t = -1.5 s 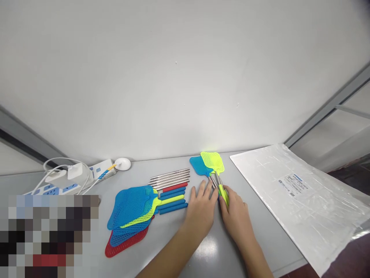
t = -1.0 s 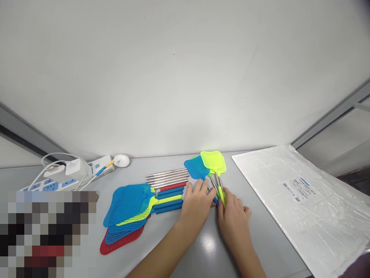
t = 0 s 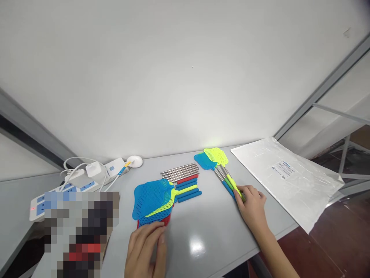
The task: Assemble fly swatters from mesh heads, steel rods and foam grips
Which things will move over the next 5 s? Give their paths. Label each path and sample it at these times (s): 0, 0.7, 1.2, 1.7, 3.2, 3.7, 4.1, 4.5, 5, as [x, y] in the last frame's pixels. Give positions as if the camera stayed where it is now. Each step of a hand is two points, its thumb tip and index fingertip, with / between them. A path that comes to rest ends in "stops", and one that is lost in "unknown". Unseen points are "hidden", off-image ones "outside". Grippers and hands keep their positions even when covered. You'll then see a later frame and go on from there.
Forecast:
telescopic steel rod: hidden hidden hidden [175, 173] hidden hidden hidden [212, 195] [214, 196]
blue foam grip: [190, 197] [190, 197] [190, 197] [190, 197] [190, 197] [192, 203] [201, 206] [171, 213] [181, 205]
left hand: [161, 239]/[168, 231] [168, 231]/[172, 228] [166, 233]/[172, 227] [171, 238]/[177, 233] [198, 210]/[194, 205] [187, 210]/[186, 212] [197, 216]/[193, 213] [183, 215]/[184, 209] [186, 209]/[186, 202]
right hand: [236, 191]/[236, 189] [247, 197]/[241, 193] [234, 202]/[229, 195] [173, 170]/[173, 171] unknown

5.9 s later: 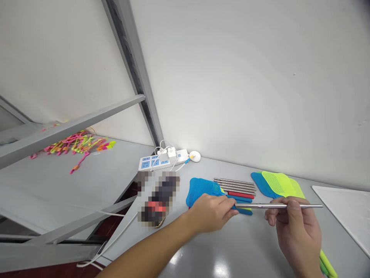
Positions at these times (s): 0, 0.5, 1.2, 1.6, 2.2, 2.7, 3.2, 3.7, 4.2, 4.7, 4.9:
telescopic steel rod: [277, 206] [271, 203] [261, 217] [238, 213] [236, 215] [201, 218] [173, 229] [187, 216] [236, 267] outside outside
blue foam grip: [233, 206] [228, 199] [224, 205] [222, 208] [220, 210] [183, 232] [191, 248] [199, 265] outside outside outside
blue mesh swatter head: [203, 188] [203, 188] [203, 188] [203, 188] [203, 188] [203, 188] [183, 200] [208, 210] [292, 277] outside outside
left hand: [237, 213]/[233, 207] [232, 206]/[229, 200] [239, 219]/[231, 212] [225, 193]/[223, 197] [212, 177]/[223, 192] [191, 234]/[195, 242] [165, 244]/[175, 251] [180, 233]/[191, 238] outside/[226, 277] outside outside
right hand: [290, 202]/[285, 202] [281, 198]/[283, 208] [254, 219]/[257, 220] [244, 219]/[238, 213] [238, 220]/[233, 217] [211, 206]/[210, 179] [188, 212]/[186, 180] [234, 205]/[232, 166] [313, 258]/[279, 205] outside/[292, 224] outside/[284, 224]

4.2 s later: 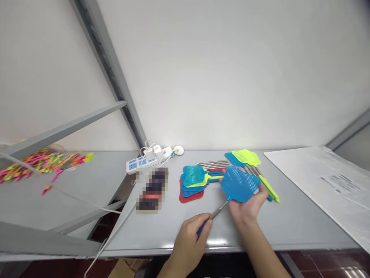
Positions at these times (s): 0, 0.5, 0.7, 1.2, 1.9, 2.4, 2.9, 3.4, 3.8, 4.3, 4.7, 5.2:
telescopic steel rod: [219, 210] [219, 214] [223, 216] [223, 219] [220, 217] [224, 223] [238, 207] [242, 225] [256, 234] [237, 228] [231, 219] [243, 223]
blue foam grip: [202, 227] [203, 230] [204, 231] [205, 233] [203, 232] [201, 232] [210, 236] [220, 241] [228, 245] [204, 229] [171, 217] [174, 224]
blue mesh swatter head: [239, 185] [255, 204] [252, 201] [247, 200] [249, 214] [258, 213] [287, 214] [293, 225] [310, 230] [300, 239] [333, 241] [362, 244]
left hand: [209, 220]/[214, 221] [213, 227]/[217, 223] [214, 229]/[219, 226] [213, 230]/[218, 225] [211, 227]/[217, 226] [214, 227]/[214, 239] [228, 208]/[227, 221] [229, 227]/[232, 228] [244, 261]/[235, 216] [234, 228]/[237, 227] [197, 217]/[198, 213] [194, 217]/[201, 219]
right hand: [257, 183]/[239, 164] [266, 197]/[246, 171] [259, 195]/[243, 173] [252, 195]/[244, 179] [252, 202]/[254, 185] [258, 212]/[256, 188] [267, 207]/[268, 208] [252, 223]/[249, 228] [262, 225]/[261, 241] [241, 222]/[243, 242] [275, 214]/[279, 235] [306, 216]/[308, 234]

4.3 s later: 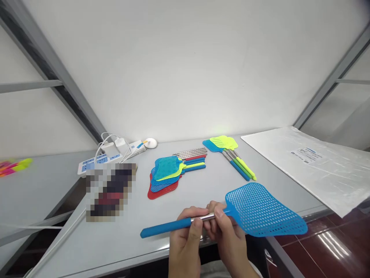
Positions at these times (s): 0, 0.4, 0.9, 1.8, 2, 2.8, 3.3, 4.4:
telescopic steel rod: [207, 217] [199, 207] [214, 209] [211, 212] [220, 210] [231, 206] [261, 221] [250, 207]
blue foam grip: [166, 228] [109, 222] [114, 231] [74, 237] [99, 241] [82, 222] [139, 235] [140, 230]
blue mesh swatter head: [263, 210] [293, 199] [324, 193] [349, 197] [342, 189] [361, 190] hidden hidden
left hand: [201, 218]/[208, 216] [149, 214]/[157, 209] [148, 216]/[161, 216] [170, 217]/[176, 214] [187, 215]/[194, 214] [150, 209]/[165, 207] [194, 218]/[215, 216] [125, 214]/[135, 230]
right hand: [212, 210]/[215, 233] [248, 192]/[254, 214] [279, 188]/[282, 207] [258, 193]/[265, 218] [258, 193]/[260, 215] [262, 189]/[275, 213] [234, 206]/[236, 229] [266, 185]/[272, 208]

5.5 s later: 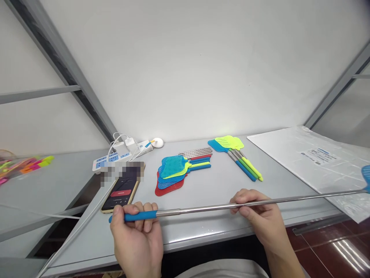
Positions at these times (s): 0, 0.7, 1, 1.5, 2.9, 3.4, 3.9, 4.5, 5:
telescopic steel rod: [254, 203] [256, 226] [256, 224] [258, 214] [208, 205] [194, 212] [264, 186] [236, 147] [230, 150]
blue foam grip: [136, 217] [162, 223] [157, 225] [161, 231] [144, 219] [152, 227] [224, 188] hidden hidden
blue mesh swatter head: [367, 176] [356, 181] [351, 183] [343, 187] [286, 191] [245, 198] [329, 186] [226, 134] [220, 141]
left hand: [125, 203]/[134, 217] [149, 207]/[163, 226] [144, 208]/[159, 227] [146, 213]/[162, 234] [134, 208]/[146, 220] [155, 206]/[171, 222] [181, 197]/[187, 189] [182, 196]/[185, 199] [184, 198]/[186, 203]
right hand: [240, 206]/[239, 204] [210, 234]/[211, 221] [218, 230]/[221, 225] [212, 232]/[216, 223] [272, 200]/[246, 190] [233, 197]/[213, 195] [249, 184]/[235, 186] [236, 150]/[240, 151] [232, 156]/[235, 151]

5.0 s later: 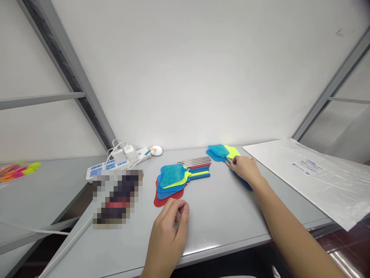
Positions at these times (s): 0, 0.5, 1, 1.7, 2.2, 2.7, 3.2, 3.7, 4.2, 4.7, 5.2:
telescopic steel rod: [229, 160] hidden hidden [225, 166] stops
telescopic steel rod: hidden hidden [191, 164] [192, 169] [205, 189] [234, 186] [239, 179] [209, 211] [185, 240] [178, 222] [143, 190]
blue foam grip: [199, 177] [199, 177] [199, 177] [193, 182] [197, 191] [188, 215] [195, 219] [188, 231] [162, 259] [148, 253] [125, 220]
left hand: [187, 208]/[188, 214] [188, 209]/[190, 216] [193, 215]/[195, 219] [194, 216]/[196, 219] [195, 215]/[197, 211] [192, 215]/[198, 211] [196, 223]/[203, 216] [195, 232]/[202, 223] [146, 237]/[169, 240] [125, 243]/[145, 243] [136, 207]/[146, 204]
right hand: [231, 166]/[233, 160] [222, 161]/[225, 161] [187, 163]/[187, 158] [199, 176]/[197, 176] [202, 195]/[203, 195] [211, 189]/[209, 199] [237, 156]/[229, 173] [235, 168]/[233, 185] [224, 182]/[216, 218] [196, 176]/[192, 198] [152, 170]/[155, 162]

